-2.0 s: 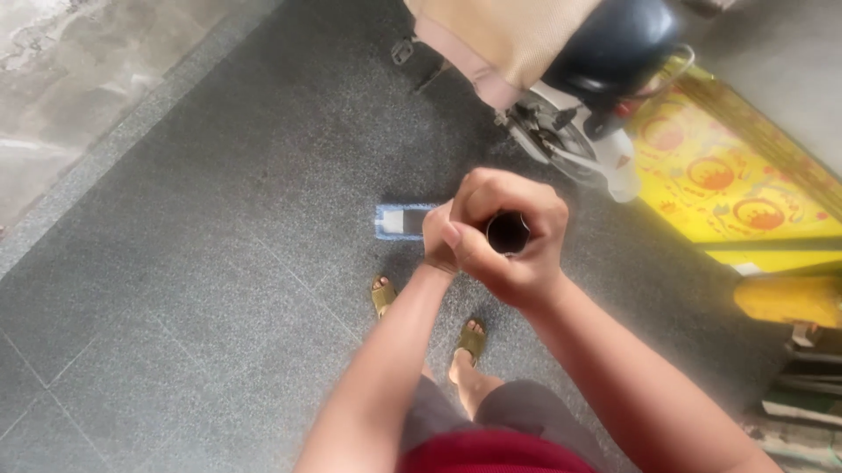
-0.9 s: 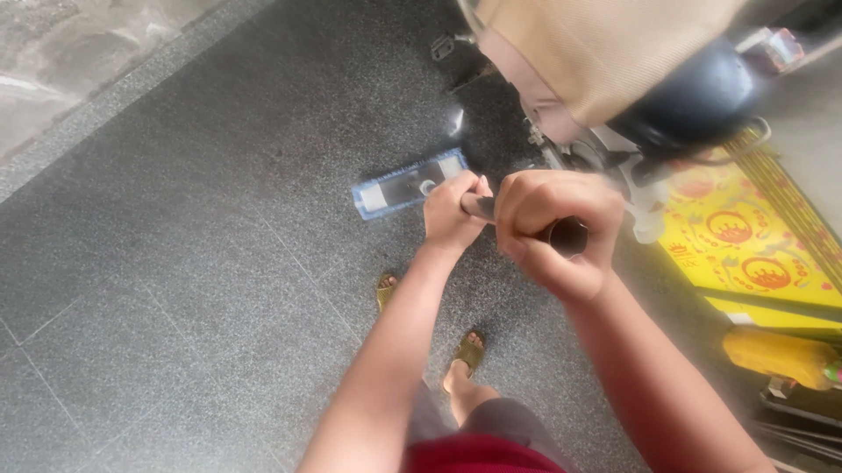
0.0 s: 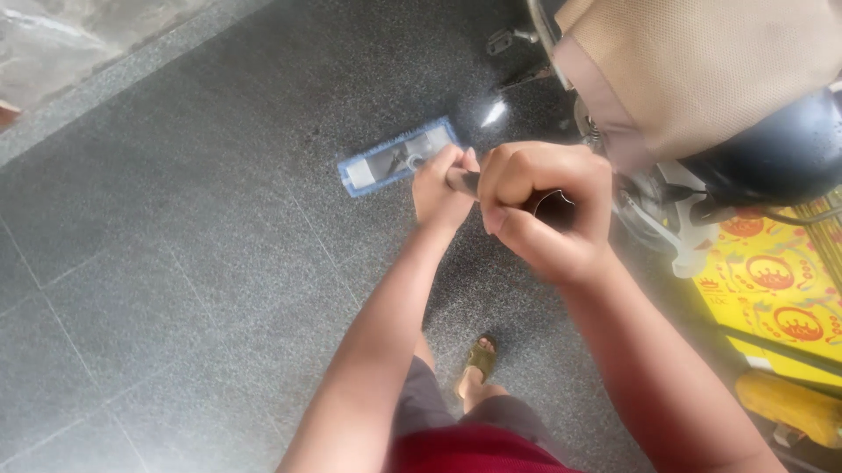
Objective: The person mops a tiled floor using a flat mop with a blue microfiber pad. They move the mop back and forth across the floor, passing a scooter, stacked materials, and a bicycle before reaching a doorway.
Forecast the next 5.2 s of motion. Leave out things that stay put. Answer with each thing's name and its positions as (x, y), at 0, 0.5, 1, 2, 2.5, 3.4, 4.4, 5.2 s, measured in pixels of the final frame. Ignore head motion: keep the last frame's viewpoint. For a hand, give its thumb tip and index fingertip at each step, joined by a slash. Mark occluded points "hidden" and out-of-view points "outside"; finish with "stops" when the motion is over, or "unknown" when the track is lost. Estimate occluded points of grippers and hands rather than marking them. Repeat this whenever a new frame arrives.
flat mop with blue pad and metal handle: (453, 177) (470, 313) (358, 248) (263, 120) (347, 12) outside outside outside
left hand: (472, 153)/(465, 172) (472, 244)/(473, 261) (389, 197)/(396, 187) (334, 110)/(334, 97) (398, 51)/(406, 21) outside outside outside
right hand: (477, 211)/(512, 236) (511, 421)/(552, 436) (343, 331)/(390, 342) (177, 85)/(199, 98) outside outside outside outside

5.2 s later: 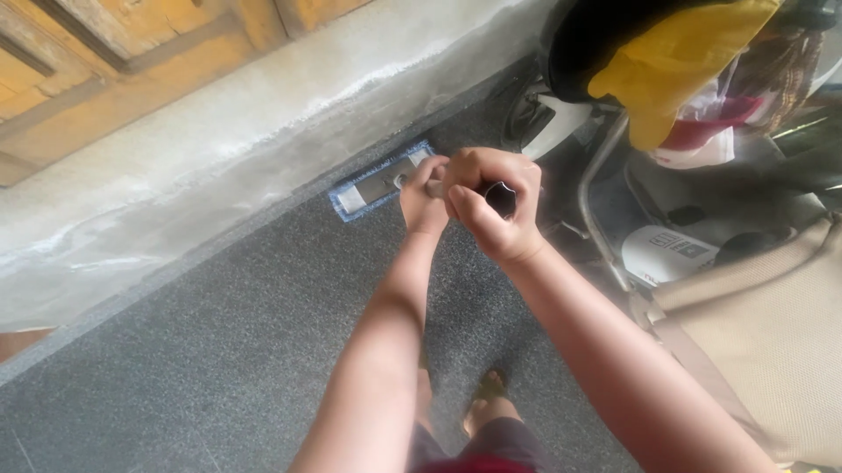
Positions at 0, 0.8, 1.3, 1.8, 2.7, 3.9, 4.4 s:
flat mop with blue pad and metal handle: (432, 188) (431, 174) (450, 127) (425, 128) (179, 236) (347, 165) (426, 173)
left hand: (448, 178)/(450, 162) (442, 161)/(450, 155) (453, 132)/(459, 123) (442, 135)/(434, 117) (269, 206)/(266, 210) (393, 173)/(382, 186) (445, 180)/(432, 190)
right hand: (446, 186)/(468, 216) (451, 150)/(469, 182) (484, 63)/(503, 97) (429, 68)/(454, 92) outside (274, 114)/(322, 150) (387, 107)/(428, 140)

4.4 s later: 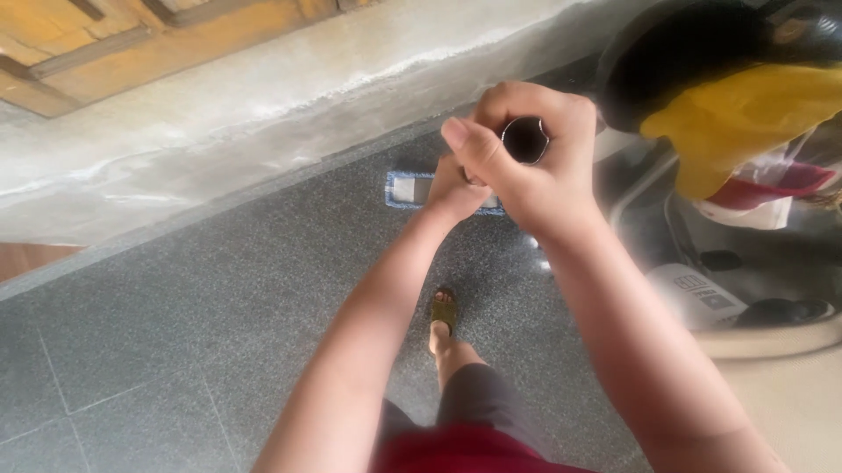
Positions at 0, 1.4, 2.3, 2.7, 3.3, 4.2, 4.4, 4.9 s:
flat mop with blue pad and metal handle: (468, 175) (257, 376) (535, 339) (359, 422) outside outside (526, 465) (485, 440)
left hand: (484, 178)/(469, 186) (326, 313)/(330, 320) (520, 309)/(512, 320) (383, 341)/(382, 351) (255, 426)/(263, 421) (532, 383)/(524, 400) (528, 377)/(520, 389) (492, 364)/(487, 363)
right hand: (446, 118)/(481, 158) (123, 470)/outside (555, 405)/(588, 424) outside outside outside outside outside

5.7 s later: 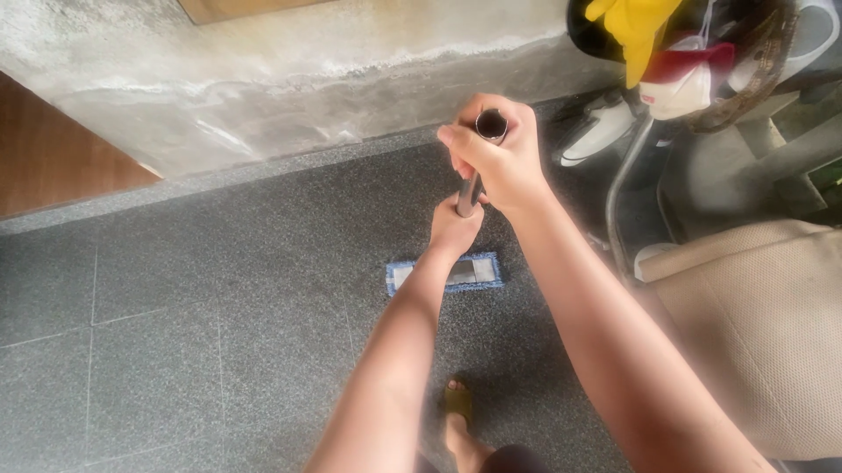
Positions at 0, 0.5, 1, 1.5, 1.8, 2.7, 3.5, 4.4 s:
flat mop with blue pad and metal handle: (464, 210) (471, 210) (476, 209) (447, 226) (382, 258) (183, 336) (417, 251) (290, 305)
left hand: (480, 209)/(488, 204) (481, 208)/(490, 206) (485, 210)/(494, 205) (467, 222)/(471, 221) (416, 249)/(415, 252) (250, 301)/(256, 309) (445, 239)/(442, 250) (342, 278)/(344, 289)
right hand: (439, 130)/(459, 146) (454, 124)/(478, 145) (465, 123)/(490, 142) (410, 158)/(431, 174) (298, 231)/(316, 249) (8, 335)/(35, 367) (349, 211)/(368, 240) (154, 304)/(181, 332)

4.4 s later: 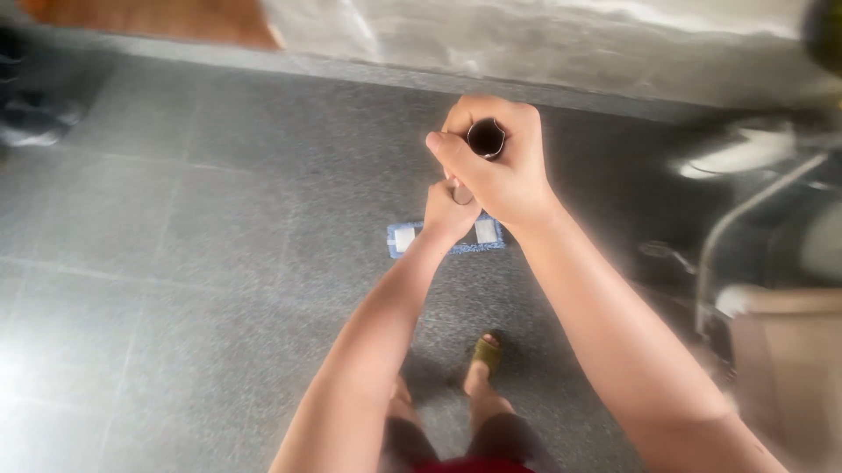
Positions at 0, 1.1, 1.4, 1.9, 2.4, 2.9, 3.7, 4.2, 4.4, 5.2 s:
flat mop with blue pad and metal handle: (462, 194) (194, 205) (288, 126) (426, 44) (364, 39) (161, 76) (181, 37) outside outside outside
left hand: (479, 194)/(471, 206) (246, 198)/(254, 185) (323, 138)/(327, 136) (447, 68)/(439, 84) (398, 69)/(390, 89) (233, 99)/(227, 113) (241, 72)/(249, 61) (392, 7)/(389, 18) outside outside
right hand: (432, 132)/(450, 165) (63, 155)/(103, 172) (209, 46)/(240, 67) outside outside outside/(52, 2) outside outside outside outside

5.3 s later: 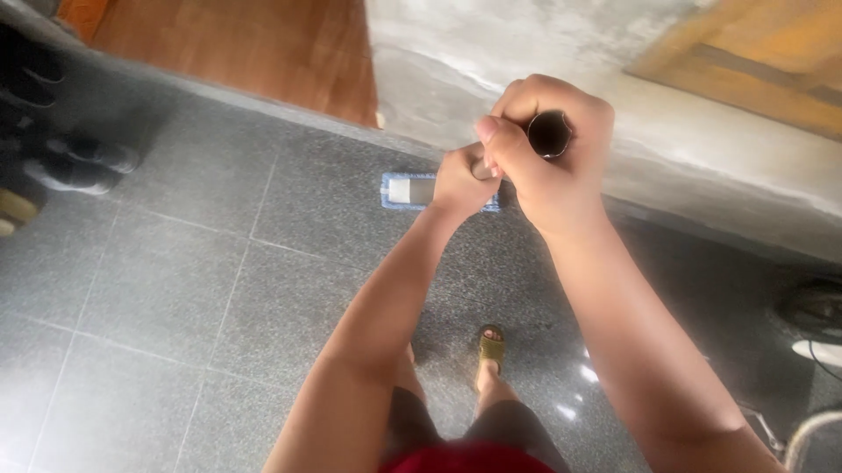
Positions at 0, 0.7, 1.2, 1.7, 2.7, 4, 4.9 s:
flat mop with blue pad and metal handle: (480, 169) (362, 156) (544, 207) (753, 280) (437, 253) (645, 469) (343, 396)
left hand: (492, 170)/(476, 175) (390, 155)/(402, 140) (530, 203)/(545, 191) (694, 262)/(678, 272) (448, 237)/(459, 235) (617, 408)/(602, 412) (384, 343)/(369, 349)
right hand: (485, 118)/(505, 155) (329, 101)/(363, 143) (618, 173)/(643, 217) outside (450, 238)/(473, 263) outside (275, 461)/outside

